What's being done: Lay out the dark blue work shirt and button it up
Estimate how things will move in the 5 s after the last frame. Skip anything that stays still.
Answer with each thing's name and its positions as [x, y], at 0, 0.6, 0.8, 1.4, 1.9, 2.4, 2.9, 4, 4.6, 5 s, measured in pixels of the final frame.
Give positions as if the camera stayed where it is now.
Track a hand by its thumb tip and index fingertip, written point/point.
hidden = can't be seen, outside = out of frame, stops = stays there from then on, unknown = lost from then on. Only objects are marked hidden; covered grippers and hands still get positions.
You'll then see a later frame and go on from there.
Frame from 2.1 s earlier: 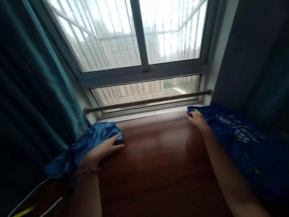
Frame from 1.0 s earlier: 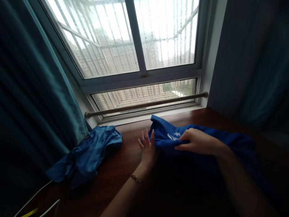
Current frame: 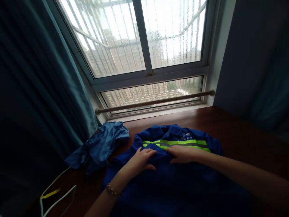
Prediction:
dark blue work shirt: [174, 172] [168, 173] [168, 174] [169, 171] [167, 158] [167, 157] [167, 154] [168, 156] [167, 155] [167, 152]
left hand: [154, 165]/[157, 151] [112, 134]/[114, 131] unknown
right hand: [172, 166]/[165, 154] [215, 140]/[209, 137] [231, 116]/[225, 116] [174, 158]/[172, 146] [169, 134]/[167, 132] [167, 133]/[166, 134] [167, 135]/[165, 134] [167, 135]/[167, 137] [171, 128]/[170, 129] [181, 113]/[180, 114]

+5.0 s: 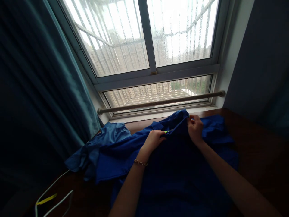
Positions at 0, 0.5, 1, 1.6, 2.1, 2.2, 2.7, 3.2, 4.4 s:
dark blue work shirt: [172, 163] [172, 164] [172, 164] [172, 164] [172, 164] [172, 164] [172, 165] [165, 160] [165, 162]
left hand: [167, 138]/[168, 135] [176, 142]/[180, 136] [169, 133]/[168, 135] [167, 134]/[165, 137] [166, 133]/[166, 139] [167, 133]/[168, 138] [169, 140]/[173, 131] [140, 126]/[143, 124] [164, 131]/[164, 131]
right hand: [188, 118]/[188, 118] [187, 118]/[186, 118] [174, 126]/[172, 124] [168, 136]/[166, 136] [168, 135]/[169, 138] [169, 135]/[170, 138] [172, 132]/[171, 132] [192, 113]/[192, 115] [173, 128]/[171, 124]

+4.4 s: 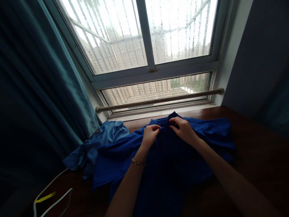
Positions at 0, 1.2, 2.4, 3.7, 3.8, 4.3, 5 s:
left hand: [162, 129]/[162, 128] [163, 135]/[163, 132] [164, 132]/[166, 132] [138, 131]/[142, 129] [138, 129]/[142, 129] [176, 144]/[171, 144] [161, 130]/[162, 133]
right hand: [171, 126]/[169, 121] [164, 138]/[162, 139] [166, 134]/[167, 135] [180, 116]/[177, 118] [179, 117]/[176, 119] [179, 115]/[177, 116] [167, 132]/[164, 125]

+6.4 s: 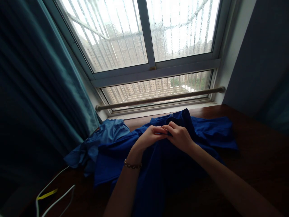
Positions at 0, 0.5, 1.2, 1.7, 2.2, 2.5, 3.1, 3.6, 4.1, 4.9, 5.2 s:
left hand: [169, 138]/[170, 135] [145, 139]/[150, 138] [168, 138]/[169, 136] [163, 130]/[161, 130] [164, 129]/[162, 133] [164, 129]/[160, 134] [167, 129]/[163, 134] [166, 133]/[165, 134] [164, 132]/[163, 133] [140, 135]/[140, 135] [149, 156]/[148, 139]
right hand: [166, 134]/[164, 130] [179, 116]/[181, 119] [178, 117]/[180, 118] [169, 130]/[167, 126] [165, 135]/[164, 132] [166, 135]/[162, 130] [165, 134]/[165, 132] [167, 132]/[167, 134] [163, 133]/[163, 132] [182, 130]/[184, 125] [181, 130]/[183, 127]

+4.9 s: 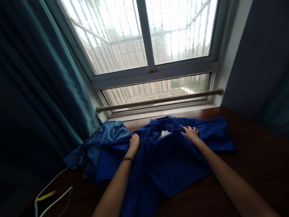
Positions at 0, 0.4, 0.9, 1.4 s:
dark blue work shirt: [162, 159] [162, 160] [157, 159] [164, 150]
left hand: [139, 137]/[139, 137] [148, 157]/[147, 141] [149, 145]/[153, 142] [158, 152]/[157, 139]
right hand: [181, 131]/[183, 127] [180, 132]/[182, 129] [172, 128]/[170, 128] [169, 131]/[168, 125]

